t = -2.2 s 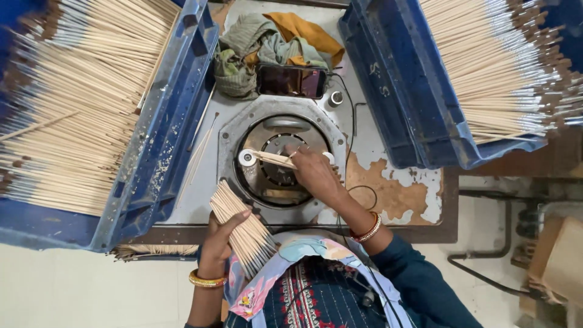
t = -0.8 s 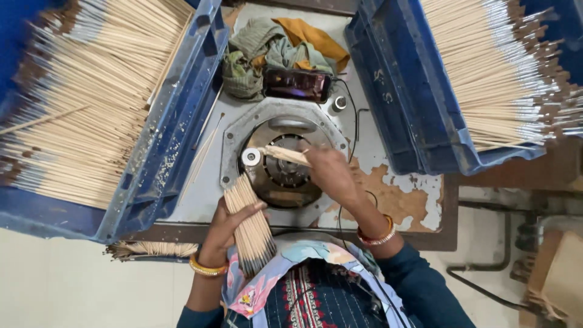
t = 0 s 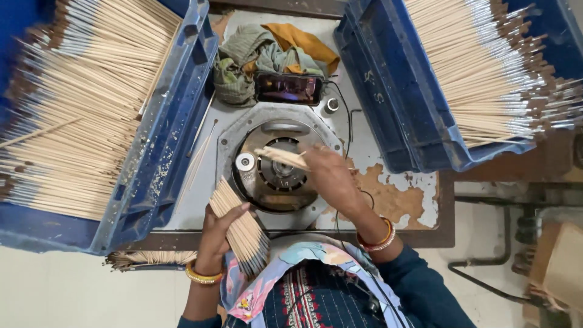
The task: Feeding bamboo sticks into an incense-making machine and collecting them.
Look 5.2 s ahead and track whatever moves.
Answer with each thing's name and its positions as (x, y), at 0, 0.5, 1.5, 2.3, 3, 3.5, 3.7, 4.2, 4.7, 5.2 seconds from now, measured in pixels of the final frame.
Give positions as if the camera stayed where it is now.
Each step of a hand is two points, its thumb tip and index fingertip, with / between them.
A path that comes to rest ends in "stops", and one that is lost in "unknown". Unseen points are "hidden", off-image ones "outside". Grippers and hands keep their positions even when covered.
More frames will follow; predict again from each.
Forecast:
large bundle of wooden brush sticks: (240, 225) (246, 226) (245, 231) (248, 231) (257, 225) (267, 223) (268, 221) (265, 223) (249, 220) (245, 220)
small bundle of wooden brush sticks: (293, 160) (267, 193) (278, 196) (282, 200) (298, 169) (296, 167) (296, 166) (291, 170) (306, 181) (489, 95)
left hand: (244, 207)/(242, 200) (258, 219)/(252, 204) (262, 217)/(258, 197) (264, 220)/(262, 201) (263, 215)/(257, 198) (275, 211)/(270, 191) (278, 212)/(270, 187) (279, 214)/(269, 193) (252, 201)/(246, 193) (249, 204)/(243, 195)
right hand: (303, 171)/(296, 161) (277, 197)/(270, 180) (292, 198)/(281, 187) (293, 200)/(282, 186) (290, 181)/(292, 173) (281, 182)/(288, 179) (281, 183)/(288, 180) (278, 185)/(284, 193) (292, 198)/(286, 197) (487, 106)/(490, 88)

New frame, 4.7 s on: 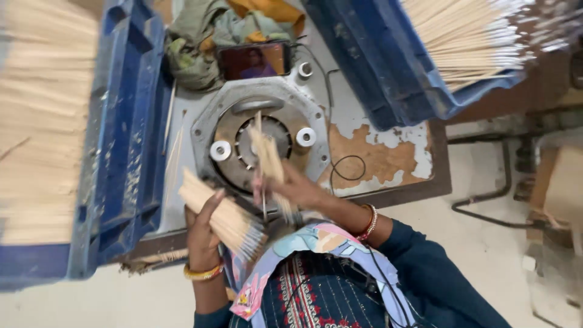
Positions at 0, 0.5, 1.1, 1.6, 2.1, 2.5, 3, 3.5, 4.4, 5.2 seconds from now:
small bundle of wooden brush sticks: (271, 164) (449, 28) (455, 16) hidden hidden hidden hidden hidden hidden hidden
small bundle of wooden brush sticks: hidden hidden hidden hidden (253, 173) (246, 134) (230, 161) (249, 134) (250, 141) (253, 141)
left hand: (220, 196)/(212, 188) (218, 199)/(211, 190) (217, 200)/(210, 191) (221, 200)/(214, 188) (229, 201)/(216, 186) (204, 195)/(205, 188) (232, 202)/(222, 189) (213, 201)/(212, 194) (221, 208)/(215, 199) (216, 207)/(215, 198)
right hand: (257, 185)/(254, 185) (448, 42)/(448, 19) (455, 25)/(420, 15) (449, 65)/(404, 32) (254, 165)/(256, 163) (263, 134)/(258, 127) (247, 163)/(246, 162) (263, 141)/(254, 127) (265, 146)/(258, 136) (269, 142)/(258, 132)

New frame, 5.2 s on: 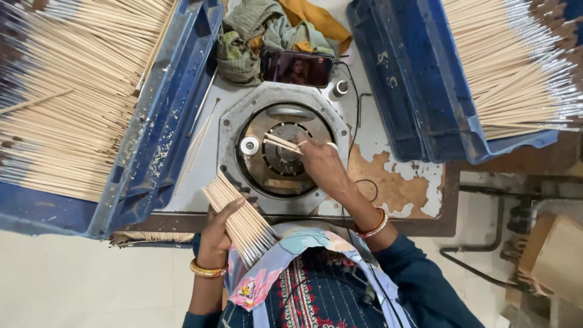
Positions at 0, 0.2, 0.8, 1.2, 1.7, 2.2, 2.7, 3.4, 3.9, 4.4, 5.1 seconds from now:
large bundle of wooden brush sticks: (239, 219) (242, 215) (239, 215) (250, 210) (237, 218) (244, 206) (252, 209) (247, 213) (249, 217) (252, 217) (245, 217)
small bundle of wooden brush sticks: (291, 147) (290, 144) (290, 146) (267, 188) (281, 147) (304, 145) (285, 175) (291, 152) (293, 149) (267, 200) (284, 170)
left hand: (239, 200)/(238, 192) (250, 204)/(245, 193) (238, 192)/(239, 188) (262, 206)/(261, 188) (245, 202)/(239, 193) (252, 192)/(249, 186) (267, 205)/(261, 191) (255, 205)/(251, 194) (256, 203)/(253, 193) (265, 212)/(262, 189) (261, 210)/(256, 196)
right hand: (306, 152)/(298, 139) (290, 154)/(289, 149) (308, 153)/(299, 137) (284, 186)/(277, 173) (299, 151)/(293, 142) (315, 161)/(307, 143) (288, 178)/(283, 167) (299, 162)/(291, 148) (314, 153)/(307, 139) (289, 194)/(283, 184) (287, 180)/(279, 165)

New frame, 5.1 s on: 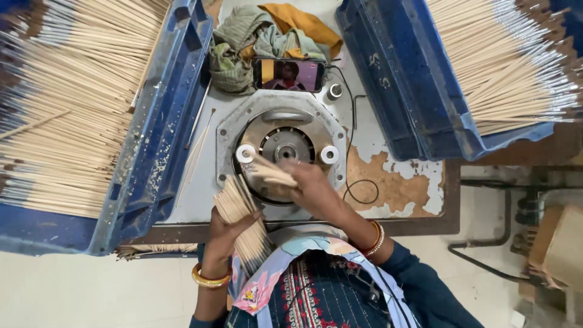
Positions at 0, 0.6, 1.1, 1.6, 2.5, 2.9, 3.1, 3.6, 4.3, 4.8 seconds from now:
large bundle of wooden brush sticks: (242, 223) (242, 229) (244, 214) (245, 226) (248, 217) (241, 222) (242, 220) (248, 218) (244, 211) (246, 221)
small bundle of wooden brush sticks: (279, 175) (280, 160) (310, 150) (279, 172) (263, 198) (279, 155) (280, 154) (287, 155) (307, 159) (280, 161)
left hand: (258, 215)/(253, 202) (243, 205)/(242, 198) (252, 202)/(251, 195) (259, 212)/(252, 199) (266, 208)/(259, 192) (241, 199)/(240, 192) (248, 209)/(245, 200) (254, 202)/(252, 197) (261, 204)/(255, 191) (254, 209)/(249, 197)
right hand: (282, 184)/(273, 170) (299, 161)/(288, 145) (307, 167)/(305, 157) (285, 178)/(278, 165) (284, 192)/(274, 180) (300, 157)/(291, 142) (296, 160)/(285, 148) (306, 161)/(298, 149) (301, 177)/(295, 164) (287, 172)/(275, 155)

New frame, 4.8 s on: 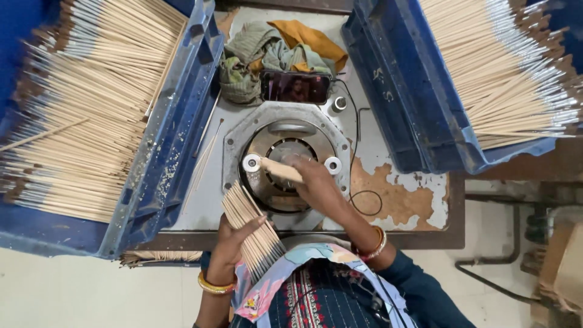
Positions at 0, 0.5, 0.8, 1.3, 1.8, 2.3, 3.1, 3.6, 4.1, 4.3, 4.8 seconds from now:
small bundle of wooden brush sticks: (287, 171) (289, 166) (286, 169) (291, 166) (274, 208) (288, 170) (288, 168) (306, 171) (290, 166) (272, 208) (285, 169)
left hand: (261, 218)/(256, 207) (252, 213)/(254, 207) (260, 220)/(257, 208) (256, 213)/(256, 204) (274, 220)/(269, 202) (254, 220)/(255, 214) (257, 217)/(257, 212) (264, 211)/(259, 202) (259, 221)/(256, 209) (271, 220)/(265, 202) (253, 220)/(251, 210)
right hand: (294, 182)/(282, 166) (306, 166)/(298, 153) (294, 179)/(285, 164) (311, 168)/(303, 148) (286, 207)/(282, 191) (302, 171)/(294, 156) (307, 173)/(296, 157) (306, 189)/(299, 173) (294, 178)/(289, 164) (286, 204)/(281, 191) (302, 172)/(292, 156)

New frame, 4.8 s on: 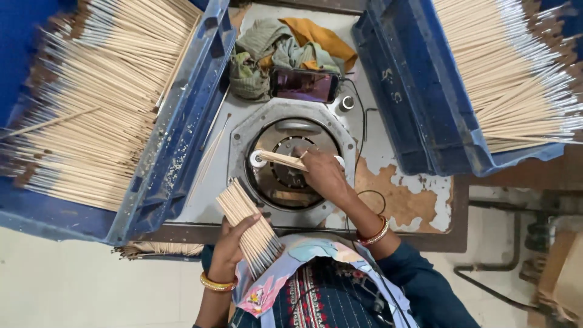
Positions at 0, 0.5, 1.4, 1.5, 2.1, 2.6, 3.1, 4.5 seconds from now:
large bundle of wooden brush sticks: (249, 228) (249, 207) (257, 219) (253, 225) (253, 210) (256, 225) (256, 221) (257, 215)
small bundle of wooden brush sticks: (291, 162) (314, 151) (302, 157) (300, 159) (319, 169) (297, 165) (300, 161) (301, 185)
left hand: (257, 212)/(255, 202) (265, 205)/(260, 197) (261, 200)/(260, 196) (255, 204)/(255, 198) (270, 204)/(266, 197) (265, 216)/(264, 207) (258, 204)/(257, 197) (273, 205)/(270, 192)
right hand: (307, 166)/(298, 149) (316, 169)/(308, 156) (319, 163)/(313, 145) (317, 166)/(307, 145) (309, 182)/(303, 169) (303, 174)/(296, 160) (316, 163)/(305, 142) (304, 193)/(302, 175)

